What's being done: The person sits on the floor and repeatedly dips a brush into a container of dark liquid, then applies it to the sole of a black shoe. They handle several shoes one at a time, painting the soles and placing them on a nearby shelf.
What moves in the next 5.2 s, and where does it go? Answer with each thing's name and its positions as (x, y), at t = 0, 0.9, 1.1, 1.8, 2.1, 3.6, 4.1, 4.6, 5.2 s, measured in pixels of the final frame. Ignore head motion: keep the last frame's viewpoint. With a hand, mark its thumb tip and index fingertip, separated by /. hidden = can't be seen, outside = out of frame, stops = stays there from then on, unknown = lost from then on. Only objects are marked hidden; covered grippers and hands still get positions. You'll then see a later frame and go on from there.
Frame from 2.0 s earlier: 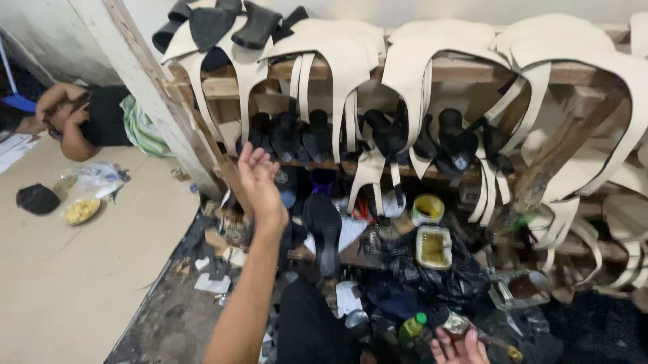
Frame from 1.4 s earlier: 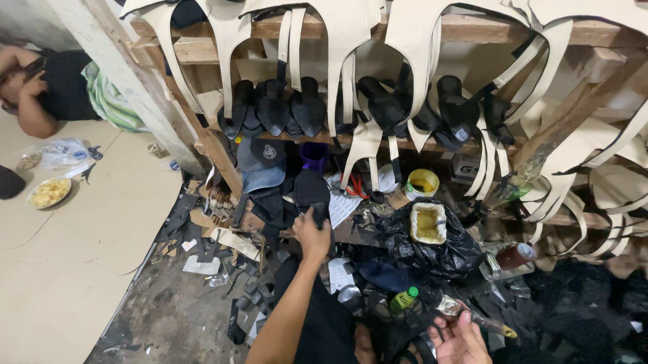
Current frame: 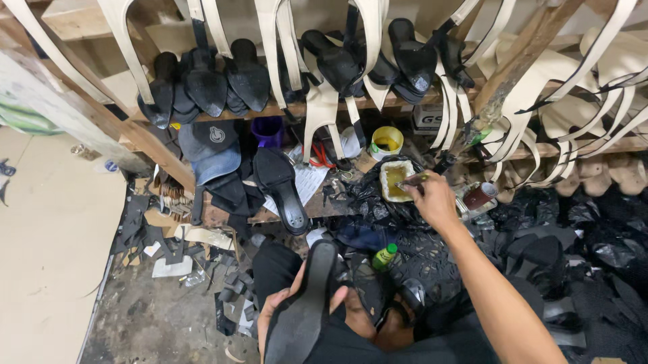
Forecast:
black pointed shoe sole: (304, 306) (338, 268) (356, 254) (357, 249) (354, 247) (338, 244) (354, 251) (315, 269) (316, 293)
glue brush with yellow-tipped handle: (423, 179) (467, 189) (428, 257) (426, 238) (417, 274) (446, 283) (438, 209) (433, 185) (419, 182)
left hand: (284, 291)/(314, 260) (321, 245)/(331, 226) (340, 233)/(343, 204) (342, 228)/(339, 193) (339, 226)/(339, 195) (327, 214)/(336, 199) (323, 229)/(351, 211) (296, 255)/(318, 234) (289, 272)/(314, 263)
right hand: (406, 189)/(410, 183) (427, 213)/(421, 206) (392, 258)/(391, 244) (394, 250)/(388, 239) (380, 280)/(376, 264) (416, 272)/(407, 264) (436, 205)/(417, 198) (413, 190)/(413, 185) (410, 186)/(417, 187)

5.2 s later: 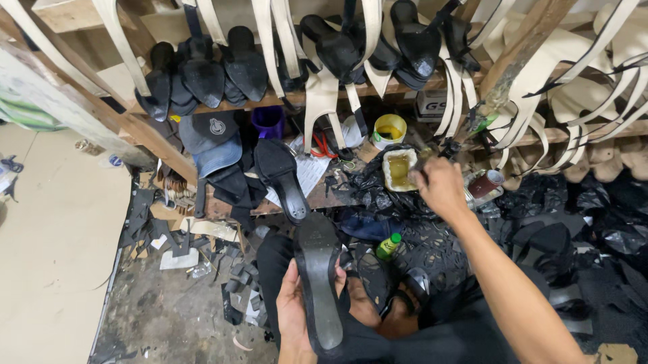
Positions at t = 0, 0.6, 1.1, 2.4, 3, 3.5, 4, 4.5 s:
black pointed shoe sole: (320, 283) (370, 269) (377, 273) (364, 269) (357, 267) (358, 273) (319, 254) (314, 264)
glue brush with yellow-tipped handle: (423, 170) (432, 189) (441, 193) (396, 322) (424, 230) (412, 223) (442, 152) (420, 158)
left hand: (292, 262)/(318, 253) (350, 269)/(356, 230) (359, 274)/(367, 232) (339, 261)/(351, 220) (338, 265)/(352, 219) (335, 260)/(362, 219) (294, 248)/(316, 235) (290, 260)/(313, 248)
right hand: (415, 173)/(422, 174) (407, 200)/(403, 190) (409, 205)/(405, 196) (375, 299)/(370, 278) (389, 239)/(386, 228) (386, 216)/(387, 205) (412, 170)/(417, 172) (410, 172)/(423, 173)

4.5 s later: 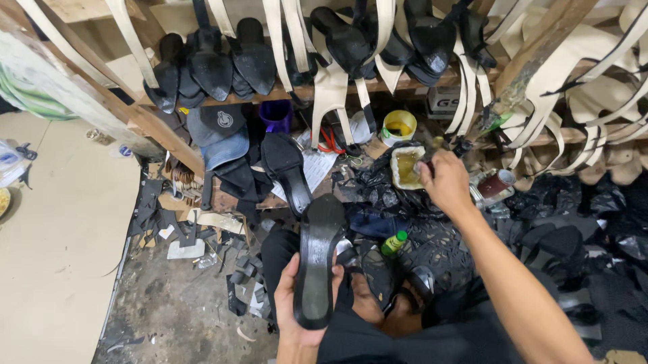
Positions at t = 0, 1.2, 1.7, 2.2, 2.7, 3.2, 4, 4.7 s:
black pointed shoe sole: (318, 261) (369, 236) (361, 228) (371, 230) (360, 222) (369, 226) (380, 236) (390, 240)
glue brush with yellow-tipped handle: (429, 156) (434, 243) (415, 278) (435, 259) (420, 296) (427, 276) (424, 325) (424, 320)
left hand: (294, 256)/(317, 244) (341, 235)/(367, 207) (332, 226)/(357, 194) (341, 232)/(365, 196) (332, 229)/(355, 194) (342, 228)/(363, 192) (352, 227)/(380, 209) (365, 230)/(388, 225)
right hand: (419, 170)/(432, 171) (401, 235)/(400, 221) (381, 279)/(377, 261) (395, 248)/(395, 234) (383, 296)/(377, 280) (387, 275)/(383, 257) (388, 310)/(377, 294) (389, 311)/(375, 295)

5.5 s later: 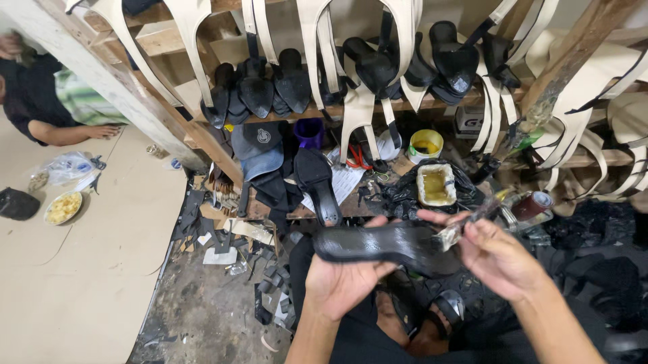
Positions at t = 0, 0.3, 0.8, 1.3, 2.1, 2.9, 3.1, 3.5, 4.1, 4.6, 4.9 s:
black pointed shoe sole: (387, 248) (358, 245) (355, 278) (385, 271) (406, 282) (389, 273) (382, 269) (390, 282) (367, 262) (353, 273) (363, 263)
glue brush with yellow-tipped handle: (469, 219) (466, 210) (446, 184) (498, 180) (461, 261) (431, 288) (432, 286) (435, 265) (438, 234) (447, 188) (457, 178)
left hand: (337, 222)/(381, 219) (320, 230)/(346, 204) (330, 256)/(361, 241) (364, 259)/(384, 239) (383, 270)/(393, 254) (369, 254)/(392, 234) (360, 249)/(387, 232) (365, 253)/(391, 243) (344, 241)/(375, 229) (336, 259)/(351, 240) (344, 251)/(360, 230)
right hand: (466, 224)/(445, 224) (449, 217)/(436, 211) (436, 191)/(447, 189) (459, 200)/(459, 193) (420, 238)/(428, 222) (400, 269)/(406, 250) (402, 273)/(403, 253) (418, 253)/(411, 233) (421, 250)/(413, 238) (440, 193)/(452, 191) (449, 192)/(462, 192)

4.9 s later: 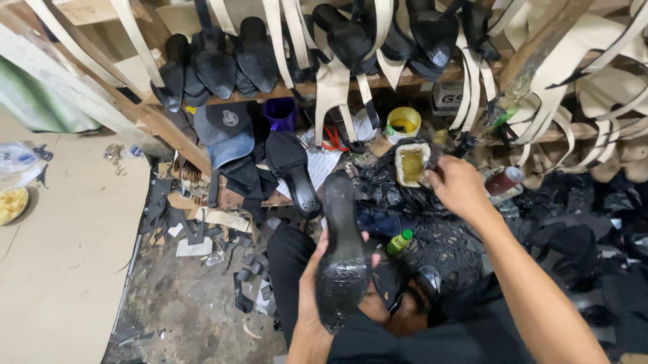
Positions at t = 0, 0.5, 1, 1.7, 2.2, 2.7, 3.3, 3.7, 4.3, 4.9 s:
black pointed shoe sole: (341, 253) (363, 237) (373, 245) (358, 236) (350, 239) (355, 237) (354, 236) (352, 235) (342, 220) (357, 220)
glue brush with yellow-tipped handle: (433, 157) (442, 237) (447, 223) (433, 262) (410, 296) (400, 316) (396, 297) (415, 276) (395, 305) (392, 280)
left hand: (321, 242)/(337, 217) (348, 248)/(356, 211) (347, 260)/(364, 218) (338, 244)/(350, 206) (331, 236)/(342, 206) (332, 229)/(346, 206) (337, 224)/(351, 201) (339, 220)/(355, 203) (321, 212)/(344, 190) (341, 216)/(356, 187)
right hand: (426, 172)/(439, 171) (406, 238)/(400, 219) (407, 232)/(401, 215) (389, 270)/(386, 252) (374, 290)/(373, 271) (365, 304)/(362, 284) (375, 277)/(367, 261) (377, 276)/(369, 260) (370, 307)/(367, 290) (380, 271)/(375, 256)

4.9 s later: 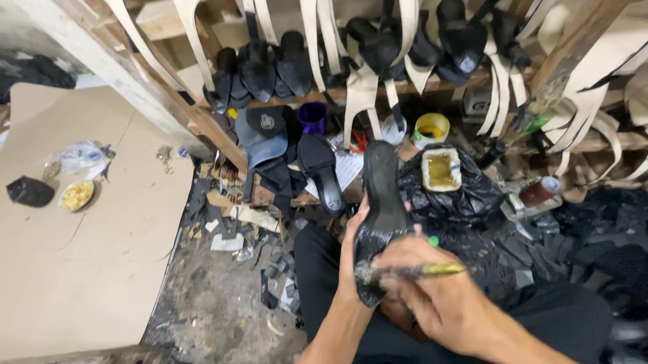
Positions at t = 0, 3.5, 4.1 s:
black pointed shoe sole: (382, 220) outside hidden
glue brush with yellow-tipped handle: (411, 271) (486, 264) (491, 273)
left hand: (365, 211)/(381, 185) (405, 236)/(416, 222) (443, 267)/(437, 249)
right hand: (400, 263)/(395, 247) (473, 249)/(466, 250) (477, 263)/(473, 268)

